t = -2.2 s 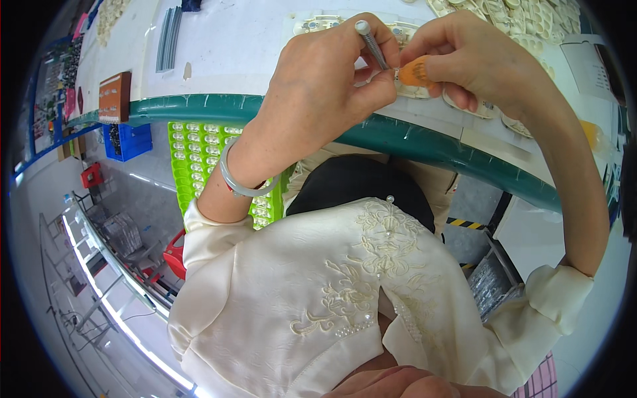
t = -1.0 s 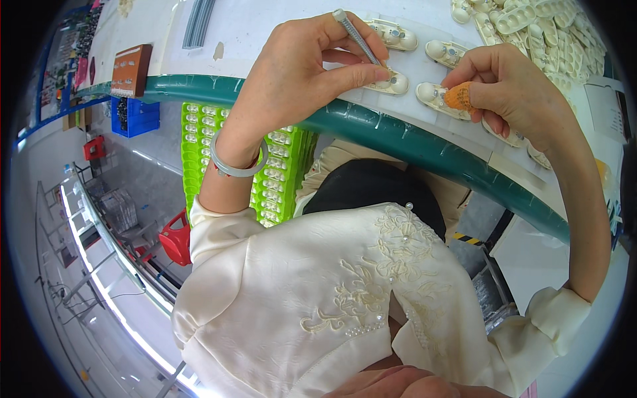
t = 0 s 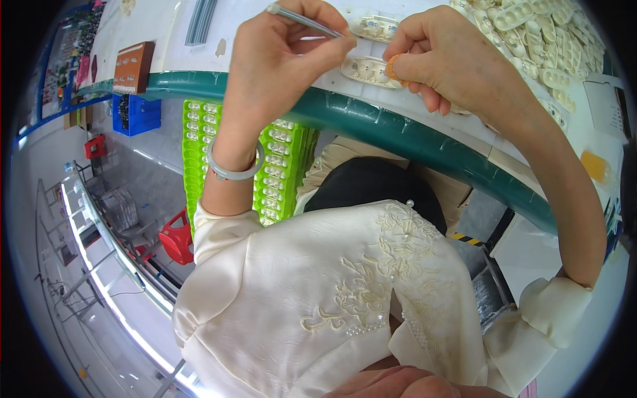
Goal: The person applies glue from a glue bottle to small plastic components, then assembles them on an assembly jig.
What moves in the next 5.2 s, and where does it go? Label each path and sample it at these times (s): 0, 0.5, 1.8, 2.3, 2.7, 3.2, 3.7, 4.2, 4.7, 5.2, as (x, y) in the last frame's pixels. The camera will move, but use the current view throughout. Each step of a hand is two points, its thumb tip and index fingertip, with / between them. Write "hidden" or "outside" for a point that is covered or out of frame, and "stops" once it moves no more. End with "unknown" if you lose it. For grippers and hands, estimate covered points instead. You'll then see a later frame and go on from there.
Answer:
silver rod of stacked magnets: (309, 22) (334, 41) outside outside stops
amber glue bottle: (596, 166) (596, 166) (596, 166) (596, 166) (596, 166) (596, 166) (593, 173) (607, 203) (473, 75) (436, 69)
left hand: (344, 50)/(339, 36) (358, 65)/(355, 55) outside (299, 8)/outside (349, 88)/(356, 71) (317, 78)/(325, 69) (331, 82)/(336, 69) (348, 96)/(358, 82) (353, 106)/(367, 89) (352, 106)/(369, 90)
right hand: (397, 65)/(406, 76) (398, 64)/(403, 67) (383, 61)/(390, 68) (381, 65)/(389, 69) (385, 69)/(391, 71) (554, 212)/(563, 200) (584, 169)/(600, 161) (607, 238)/(612, 170) (424, 119)/(489, 59) (407, 87)/(456, 50)

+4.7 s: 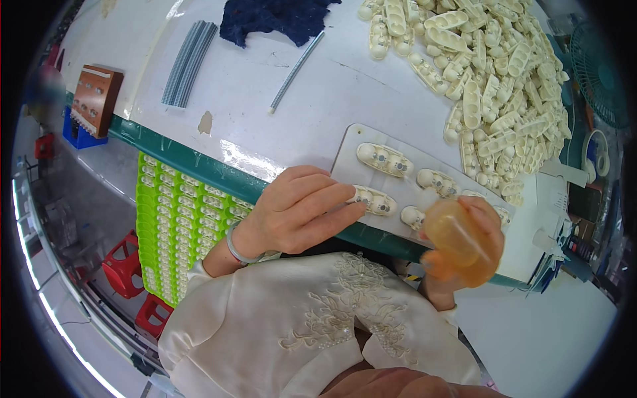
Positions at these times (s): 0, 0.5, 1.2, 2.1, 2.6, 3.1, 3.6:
amber glue bottle: (458, 239) (427, 219) (430, 219) (434, 224) (447, 242) (440, 240) (452, 246)
left hand: (338, 212)/(359, 207) (339, 214)/(361, 210) (345, 214)/(362, 210) (331, 203)/(347, 196) (325, 199)/(340, 189) (323, 194)/(336, 183) (321, 192)/(332, 181)
right hand: (410, 254)/(469, 207) (398, 217)/(446, 194) (400, 212)/(444, 190) (404, 220)/(449, 200) (418, 237)/(463, 224) (404, 240)/(448, 223) (410, 250)/(461, 233)

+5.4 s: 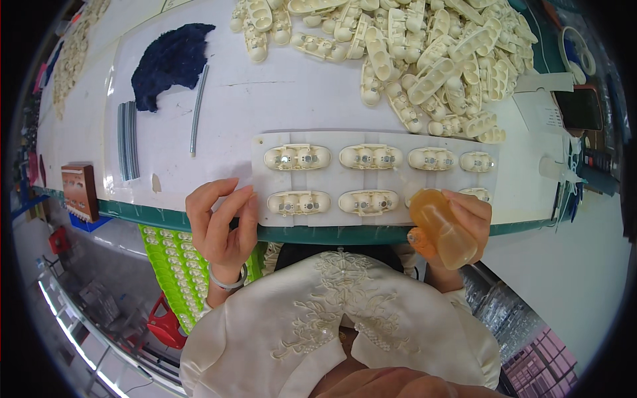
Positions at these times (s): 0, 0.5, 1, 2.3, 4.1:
amber glue bottle: (441, 227) (441, 222) (469, 227) (479, 226) (505, 220)
right hand: (406, 237)/(454, 202) (409, 232)/(454, 201) (441, 230)/(478, 208) (458, 220)/(488, 207) (495, 206)/(509, 202)

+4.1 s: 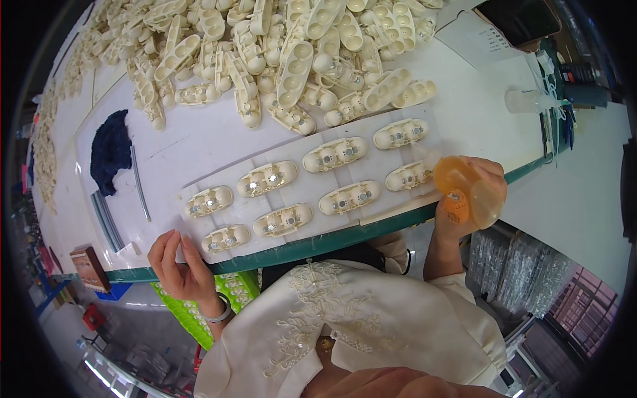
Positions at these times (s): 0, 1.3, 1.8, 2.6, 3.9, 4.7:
amber glue bottle: (466, 188) (473, 186) (431, 240) (300, 265) (326, 267) (360, 259)
left hand: (181, 240)/(174, 233) (180, 238)/(174, 232) (193, 231)/(182, 226) (194, 239)/(179, 239) (189, 238)/(178, 236) (189, 236)/(179, 235)
right hand: (446, 175)/(467, 164) (460, 173)/(479, 162) (408, 252)/(452, 217) (291, 267)/(289, 247) (321, 270)/(325, 254) (347, 263)/(361, 248)

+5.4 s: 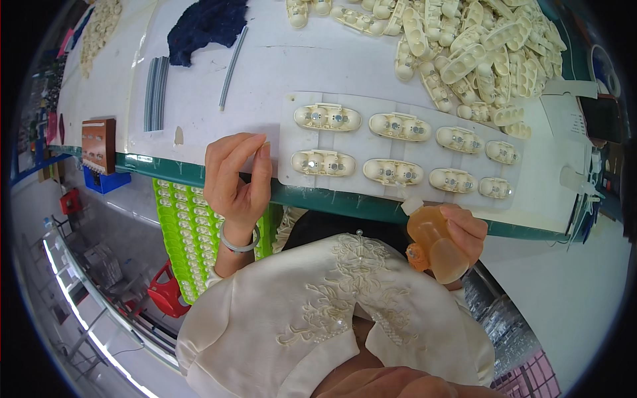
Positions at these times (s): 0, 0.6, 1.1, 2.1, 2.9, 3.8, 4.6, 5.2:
amber glue bottle: (436, 241) (447, 241) (449, 241) (479, 240) (498, 243) (490, 241) (508, 239) (515, 243)
left hand: (257, 146)/(257, 136) (255, 144)/(255, 133) (252, 144)/(253, 133) (251, 141)/(250, 130) (247, 140)/(247, 128) unknown
right hand: (421, 240)/(447, 227) (428, 237)/(455, 227) (429, 237)/(455, 229) (458, 236)/(475, 223) (474, 244)/(498, 229) (470, 239)/(493, 225) (491, 230)/(507, 225) (504, 234)/(512, 225)

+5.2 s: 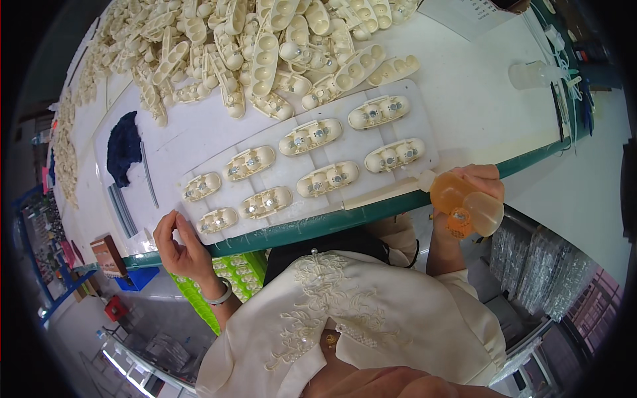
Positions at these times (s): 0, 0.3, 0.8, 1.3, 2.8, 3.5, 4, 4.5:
amber glue bottle: (465, 201) (463, 200) (473, 198) (476, 197) (528, 112) (515, 77) stops
cream plastic pod component: (201, 187) (201, 187) (201, 187) (201, 187) (201, 187) (201, 187) (215, 169) (136, 302)
cream plastic pod component: (394, 155) (394, 155) (394, 155) (394, 155) (394, 155) (394, 155) (433, 130) (215, 287)
right hand: (450, 194)/(465, 176) (437, 192)/(464, 176) (458, 189)/(478, 175) (466, 188)/(479, 175) (511, 117)/(548, 102) (493, 136)/(525, 117) (458, 131)/(456, 99) (239, 271)/(217, 264)

